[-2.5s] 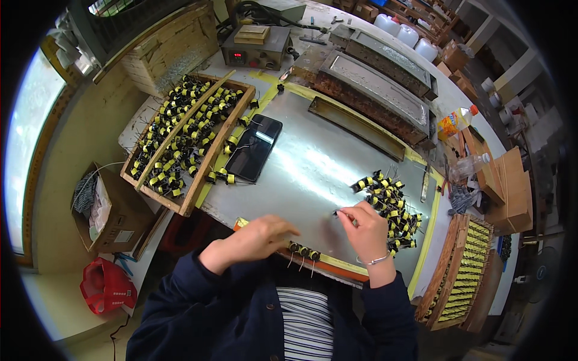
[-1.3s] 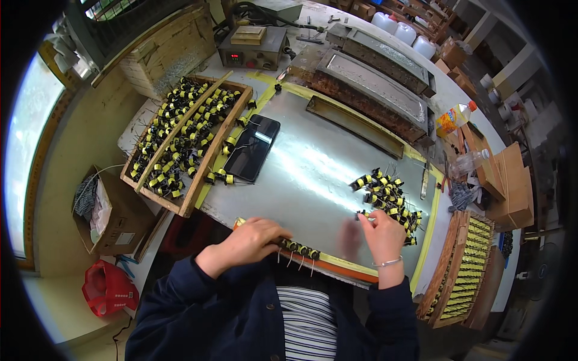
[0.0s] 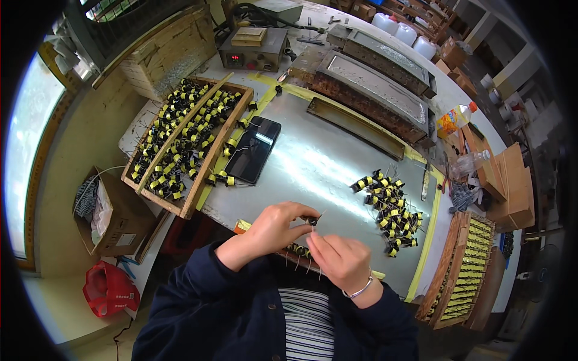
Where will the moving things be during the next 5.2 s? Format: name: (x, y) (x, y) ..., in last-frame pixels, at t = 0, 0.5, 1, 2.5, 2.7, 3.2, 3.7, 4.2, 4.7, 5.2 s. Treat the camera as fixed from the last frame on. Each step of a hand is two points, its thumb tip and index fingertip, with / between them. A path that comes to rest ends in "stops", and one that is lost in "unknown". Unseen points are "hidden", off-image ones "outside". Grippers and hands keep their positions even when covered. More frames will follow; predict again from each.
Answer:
yellow and black coil: (312, 220) (285, 249) (286, 253) stops
yellow and black coil: hidden hidden hidden (299, 222) (267, 236) (287, 249) stops
yellow and black coil: hidden hidden hidden hidden hidden (349, 190) (297, 219) (303, 218) (307, 234) (265, 234)
left hand: (307, 229)/(314, 213) (280, 253)/(294, 239) (282, 237)/(293, 224) (294, 232)/(298, 216) (268, 243)/(274, 231) (277, 247)/(288, 234) (308, 225)/(309, 211) (309, 223)/(311, 207) (308, 243)/(314, 226) (269, 239)/(276, 226)
right hand: (318, 238)/(321, 233) (368, 202)/(377, 207) (370, 213)/(377, 214) (314, 235)/(321, 229) (362, 197)/(365, 185) (357, 198)/(363, 198) (328, 224)/(330, 219) (321, 227)/(322, 222) (319, 226)/(320, 226) (349, 199)/(357, 189)

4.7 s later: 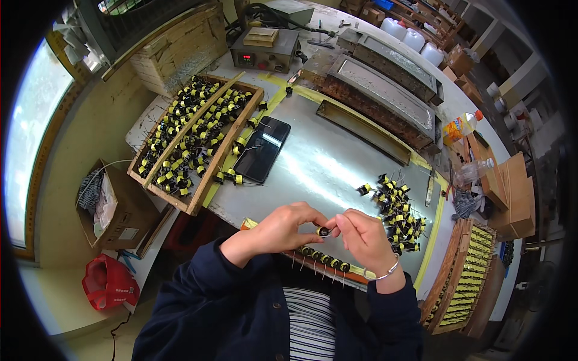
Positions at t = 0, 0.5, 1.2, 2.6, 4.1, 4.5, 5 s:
yellow and black coil: (323, 232) (279, 234) hidden (305, 252) stops
yellow and black coil: (364, 190) (364, 190) (315, 214) (277, 237) (296, 247) stops
yellow and black coil: hidden hidden hidden (376, 220) (273, 233) (286, 243) (286, 243)
yellow and black coil: hidden hidden hidden hidden hidden (364, 208) (323, 232)
left hand: (320, 242)/(326, 225) (280, 237)/(288, 225) (310, 222)/(315, 203) (272, 240)/(281, 228) (279, 239)/(289, 227) (279, 239)/(291, 227) (323, 243)/(328, 228)
right hand: (332, 225)/(333, 226) (359, 201)/(367, 191) (324, 223)/(328, 222) (377, 223)/(384, 220) (371, 219)/(375, 211) (370, 216)/(370, 215) (341, 244)/(344, 234)

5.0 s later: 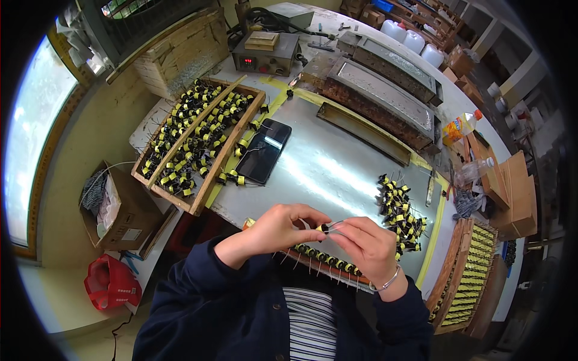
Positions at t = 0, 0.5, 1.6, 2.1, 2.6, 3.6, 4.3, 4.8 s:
yellow and black coil: (322, 229) (321, 223) hidden hidden (285, 239) (285, 239) hidden hidden
yellow and black coil: hidden hidden (342, 232) (331, 230) (282, 212) (309, 238) hidden hidden
left hand: (321, 235)/(325, 222) (323, 228)/(328, 213) (314, 232)/(318, 216) (328, 235)/(334, 221) (283, 223)/(288, 208) (314, 225)/(320, 217) (329, 240)/(340, 229) (333, 234)/(342, 218)
right hand: (337, 236)/(340, 226) (339, 231)/(344, 226) (356, 226)/(359, 225) (345, 233)/(347, 230) (370, 236)/(373, 225) (398, 238)/(401, 238) (352, 242)/(347, 233) (350, 234)/(351, 225)

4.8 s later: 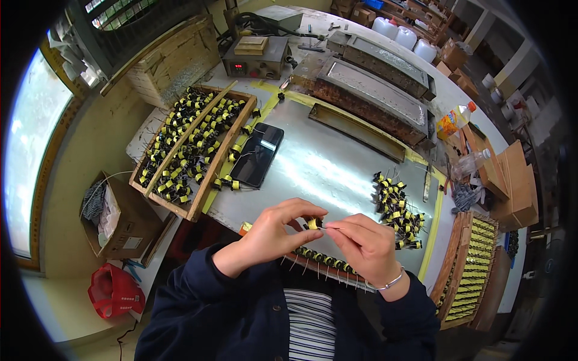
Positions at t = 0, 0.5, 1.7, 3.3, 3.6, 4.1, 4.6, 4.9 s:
long flat wooden stick: (186, 134) (186, 134) (186, 134) (170, 115) (256, 131) (329, 223) (318, 245) (315, 244)
yellow and black coil: (331, 262) (331, 262) (345, 252) (349, 253) (349, 253) (349, 253) hidden hidden
yellow and black coil: (321, 258) (321, 258) (335, 249) (339, 250) (339, 250) (339, 250) hidden hidden
yellow and black coil: (312, 255) (312, 255) (326, 245) (328, 247) (328, 247) (328, 247) hidden hidden
yellow and black coil: (303, 251) (303, 251) (315, 243) (318, 243) (318, 243) (318, 243) hidden hidden
yellow and black coil: (314, 223) (309, 227) (267, 222) (266, 223) (266, 223) (266, 223) hidden hidden
yellow and black coil: (349, 268) hidden (363, 256) (367, 259) (367, 259) (367, 259) hidden hidden
yellow and black coil: (340, 265) hidden (354, 254) (358, 256) (358, 256) (358, 256) hidden hidden
left hand: (316, 232)/(324, 216) (307, 233)/(314, 216) (270, 224)/(285, 204) (119, 176)/(114, 162) (178, 161)/(184, 152) (278, 187)/(282, 193) (284, 204)/(264, 216) (281, 208)/(264, 217)
right hand: (332, 232)/(332, 222) (327, 237)/(329, 231) (389, 266)/(392, 248) (408, 252)/(410, 248) (416, 246)/(417, 240) (415, 234)/(416, 240) (394, 245)/(395, 264) (394, 246)/(391, 263)

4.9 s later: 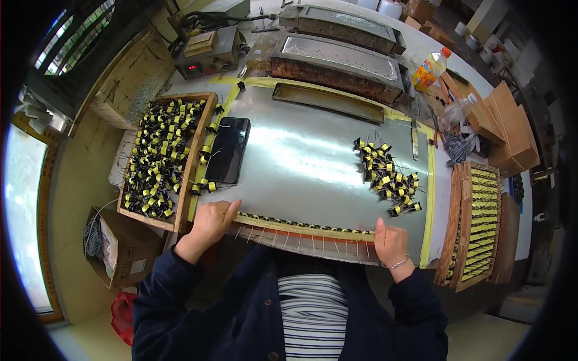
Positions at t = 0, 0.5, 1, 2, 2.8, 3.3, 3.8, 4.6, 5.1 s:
long flat wooden stick: (303, 229) (295, 267) (309, 257) (311, 252) (305, 245) (277, 244) (264, 245) (256, 243) (255, 248)
left hand: (240, 204)/(228, 216) (259, 255)/(251, 235) (284, 250)/(274, 236) (288, 243)/(292, 237) (286, 239)/(292, 233) (269, 238)/(276, 233) (259, 239)/(267, 234) (253, 238)/(262, 233) (253, 240)/(259, 232)
right hand: (377, 220)/(380, 238) (344, 266)/(362, 253) (330, 250)/(353, 248) (372, 280)/(362, 287) (324, 291)/(326, 292) (284, 292)/(290, 291) (251, 288)/(261, 287) (205, 278)/(219, 277) (205, 285)/(218, 284)

